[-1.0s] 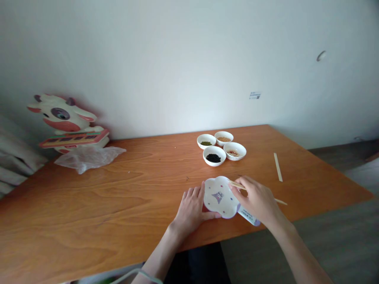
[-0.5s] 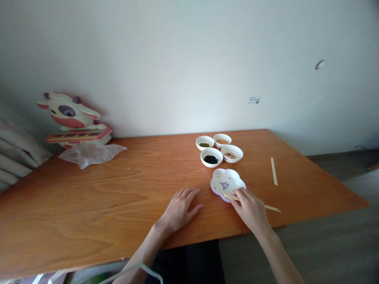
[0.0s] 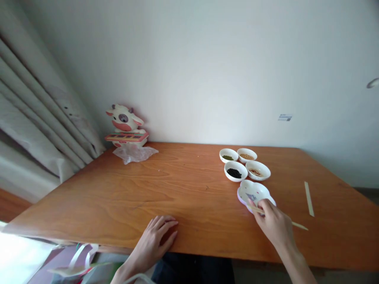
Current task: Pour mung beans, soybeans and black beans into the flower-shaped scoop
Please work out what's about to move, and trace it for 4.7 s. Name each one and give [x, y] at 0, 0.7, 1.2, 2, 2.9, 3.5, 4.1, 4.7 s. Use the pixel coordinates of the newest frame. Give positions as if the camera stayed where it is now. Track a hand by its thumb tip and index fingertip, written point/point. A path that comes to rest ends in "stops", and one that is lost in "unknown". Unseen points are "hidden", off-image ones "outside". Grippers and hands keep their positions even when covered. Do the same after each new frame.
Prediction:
pair of wooden chopsticks: [278, 217] [240, 212] stops
left hand: [175, 233]/[180, 225] [174, 226]/[180, 219] [174, 225]/[180, 220] [178, 215]/[174, 194] [183, 222]/[177, 198] [181, 221]/[178, 199] [183, 225]/[192, 215] [186, 165]/[183, 166]
right hand: [251, 207]/[257, 211] [249, 219]/[234, 213] unknown

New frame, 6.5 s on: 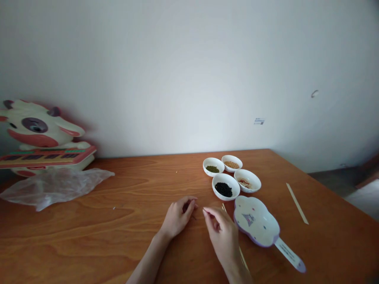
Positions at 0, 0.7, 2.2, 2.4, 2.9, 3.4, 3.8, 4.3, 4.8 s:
white and purple flower-shaped scoop: [257, 222] [257, 222] [257, 222] [257, 222] [257, 222] [257, 222] [258, 215] [242, 225] [191, 220]
left hand: [194, 202]/[198, 200] [194, 202]/[197, 199] [183, 178]/[180, 178] [189, 201]/[187, 197] [195, 221]/[197, 225] [202, 226]/[199, 236] [200, 224]/[198, 235] [194, 213]/[197, 217] [172, 196]/[176, 197]
right hand: [210, 212]/[205, 208] [206, 225]/[202, 221] [193, 220]/[190, 215] [193, 215]/[193, 202] [200, 228]/[193, 219] [248, 221]/[248, 211] [241, 228]/[242, 227] [225, 254]/[224, 242] [172, 246]/[172, 245]

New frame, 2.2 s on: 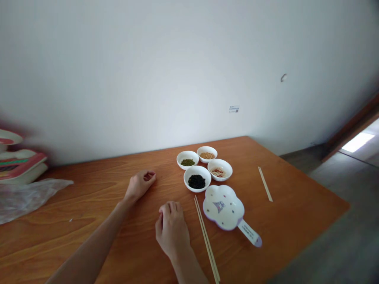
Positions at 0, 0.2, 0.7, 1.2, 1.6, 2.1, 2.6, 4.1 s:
white and purple flower-shaped scoop: [224, 208] [224, 208] [224, 208] [224, 208] [226, 203] [204, 217] [156, 220] [152, 227]
left hand: [156, 176]/[154, 176] [159, 199]/[159, 195] [160, 220]/[165, 222] [167, 224]/[167, 233] [165, 222]/[166, 232] [158, 212]/[165, 215] [137, 198]/[145, 197] [130, 197]/[137, 203]
right hand: [163, 217]/[159, 213] [162, 213]/[162, 200] [165, 225]/[159, 217] [213, 210]/[214, 200] [209, 217]/[212, 215] [186, 248]/[188, 235] [135, 249]/[138, 247] unknown

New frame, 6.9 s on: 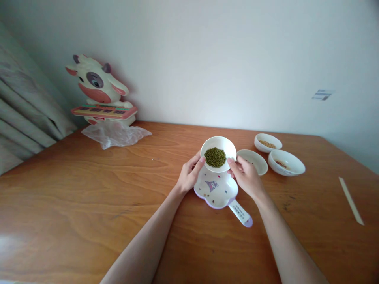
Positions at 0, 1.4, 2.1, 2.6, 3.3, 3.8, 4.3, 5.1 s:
white bowl for mung beans: [218, 154] [219, 159] [219, 161] [220, 159] [188, 143] [178, 136] [171, 137] [170, 140]
left hand: [205, 158]/[211, 154] [203, 168]/[206, 154] [205, 168]/[205, 151] [207, 167]/[207, 154] [178, 148]/[183, 149] [168, 134]/[171, 137] [162, 133]/[166, 136] [164, 142]/[169, 146]
right hand: [228, 160]/[230, 168] [229, 165]/[232, 173] [233, 169]/[235, 150] [231, 163]/[232, 153] [229, 163]/[228, 164] [234, 163]/[229, 160] [231, 164]/[231, 166] [243, 163]/[248, 173]

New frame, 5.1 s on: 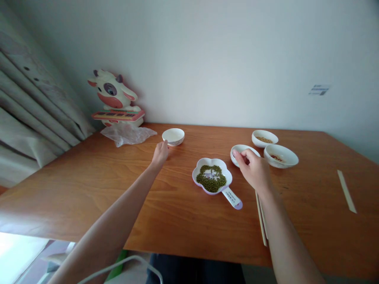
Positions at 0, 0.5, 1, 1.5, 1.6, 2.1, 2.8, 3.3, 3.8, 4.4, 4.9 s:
white and purple flower-shaped scoop: [213, 176] [213, 176] [214, 178] [217, 184] [218, 183] [215, 180] [215, 186] [213, 178] [212, 188] [211, 184] [206, 183]
left hand: [168, 139]/[172, 143] [198, 162]/[201, 161] [197, 161]/[202, 165] [199, 164]/[199, 174] [200, 165]/[199, 175] [190, 155]/[200, 165] [189, 154]/[199, 163] [191, 155]/[200, 163] [190, 154]/[200, 162] [189, 153]/[197, 160] [190, 155]/[196, 157]
right hand: [234, 154]/[240, 162] [224, 196]/[232, 188] [238, 191]/[234, 182] [254, 197]/[248, 215] [255, 198]/[250, 216] [258, 200]/[251, 220] [243, 212]/[234, 204] [243, 202]/[235, 201] [242, 211]/[231, 210] [237, 204]/[228, 204] [232, 200]/[224, 200]

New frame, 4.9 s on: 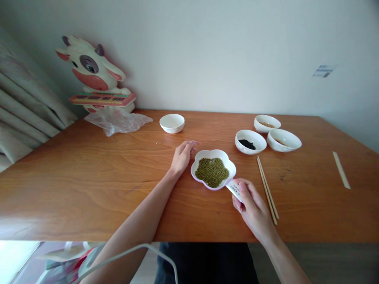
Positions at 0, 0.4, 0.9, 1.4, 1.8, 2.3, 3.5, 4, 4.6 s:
white and purple flower-shaped scoop: [214, 170] [214, 171] [212, 172] [212, 171] [203, 167] [202, 168] [211, 173] stops
left hand: [193, 142]/[199, 144] [196, 144]/[200, 146] [206, 157]/[206, 151] [203, 156]/[206, 152] [196, 150]/[195, 147] [193, 151]/[192, 149] [195, 154]/[198, 158] [199, 160]/[204, 162] [199, 161]/[202, 163]
right hand: [242, 185]/[233, 186] [238, 191]/[234, 187] [223, 189]/[216, 174] [222, 195]/[215, 181] [217, 207]/[220, 178] [220, 206]/[216, 194] [253, 191]/[251, 207] [243, 192]/[243, 179] [263, 138]/[267, 137]

